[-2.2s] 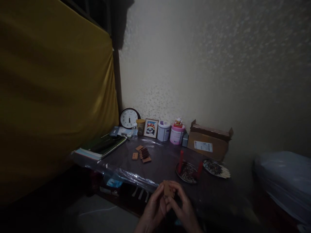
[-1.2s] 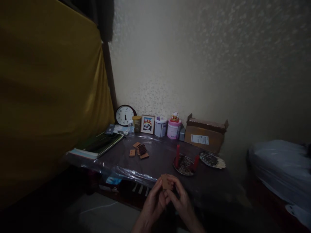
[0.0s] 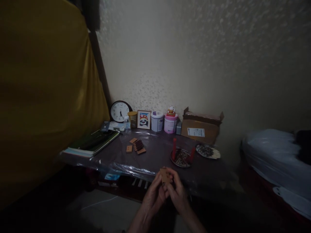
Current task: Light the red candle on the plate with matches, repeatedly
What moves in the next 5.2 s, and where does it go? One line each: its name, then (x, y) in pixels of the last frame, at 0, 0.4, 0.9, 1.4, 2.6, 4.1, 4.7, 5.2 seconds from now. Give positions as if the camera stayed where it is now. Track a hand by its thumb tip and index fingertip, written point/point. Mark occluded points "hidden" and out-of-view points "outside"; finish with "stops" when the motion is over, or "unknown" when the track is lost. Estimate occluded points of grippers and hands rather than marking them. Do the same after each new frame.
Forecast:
small brown matchbox: (165, 177) (164, 181) (168, 188) (168, 190) (166, 190) (167, 191) (166, 187) (165, 182)
left hand: (162, 176)/(165, 171) (161, 178)/(167, 172) (166, 182)/(173, 181) (165, 183)/(172, 182) (165, 182)/(171, 184) (165, 184)/(172, 184) (164, 181)/(168, 173) (162, 179)/(165, 170)
right hand: (166, 181)/(166, 170) (175, 174)/(173, 172) (174, 178)/(174, 180) (175, 177)/(175, 179) (175, 182)/(169, 182) (177, 186)/(175, 189) (179, 181)/(174, 181) (176, 179)/(177, 181)

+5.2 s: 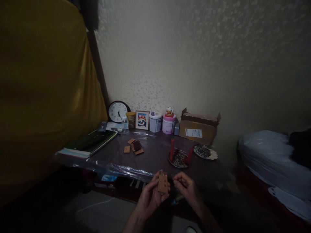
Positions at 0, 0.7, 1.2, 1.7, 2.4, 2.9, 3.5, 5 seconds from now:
wooden matchstick: (173, 179) (170, 180) (168, 183) (168, 185) hidden hidden hidden (174, 174)
right hand: (173, 180)/(175, 182) (171, 181)/(171, 183) (169, 185)/(170, 187) (169, 185)/(170, 188) (170, 183)/(171, 186) (171, 182)/(171, 185) (172, 181)/(173, 184) (181, 170)/(180, 170)

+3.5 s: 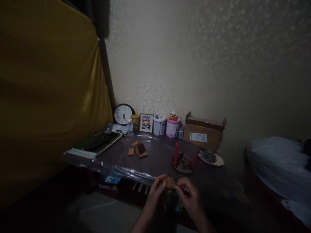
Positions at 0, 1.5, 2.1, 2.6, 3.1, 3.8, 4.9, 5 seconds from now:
wooden matchstick: hidden (179, 179) (179, 178) (176, 179) (172, 178) stops
left hand: (165, 181)/(167, 176) (168, 187)/(169, 180) (168, 187)/(169, 181) (166, 185)/(167, 181) (166, 183)/(166, 180) (165, 181)/(165, 179) stops
right hand: (176, 186)/(177, 189) (186, 175)/(185, 175) (186, 175)/(184, 176) (184, 176)/(182, 177) (177, 180)/(175, 180) (175, 181)/(172, 179) stops

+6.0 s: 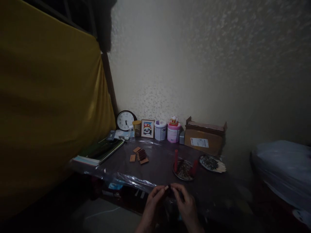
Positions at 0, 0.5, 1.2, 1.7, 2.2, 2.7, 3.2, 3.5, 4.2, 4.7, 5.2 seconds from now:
small brown matchbox: (167, 188) (165, 194) (163, 199) (164, 198) (165, 199) (166, 198) (164, 197) (162, 198) (147, 207) (148, 203) (150, 202)
wooden matchstick: (171, 186) (168, 191) (168, 197) (169, 195) (177, 194) (171, 196) (178, 191) (179, 187) (182, 184) (183, 182) (182, 180)
left hand: (164, 190)/(165, 189) (161, 196)/(162, 194) (160, 201)/(161, 200) (160, 201)/(161, 196) (161, 200)/(161, 194) (162, 201)/(162, 195) (161, 200)/(161, 195) (158, 201)/(157, 195) (143, 203)/(145, 198) stops
right hand: (174, 190)/(172, 188) (174, 196)/(171, 194) (174, 202)/(171, 199) (176, 200)/(172, 199) (182, 195)/(178, 193) (178, 202)/(175, 202) (183, 193)/(180, 192) (185, 191)/(183, 191) (189, 187)/(187, 188) (188, 184)/(186, 185) (186, 182)/(185, 183)

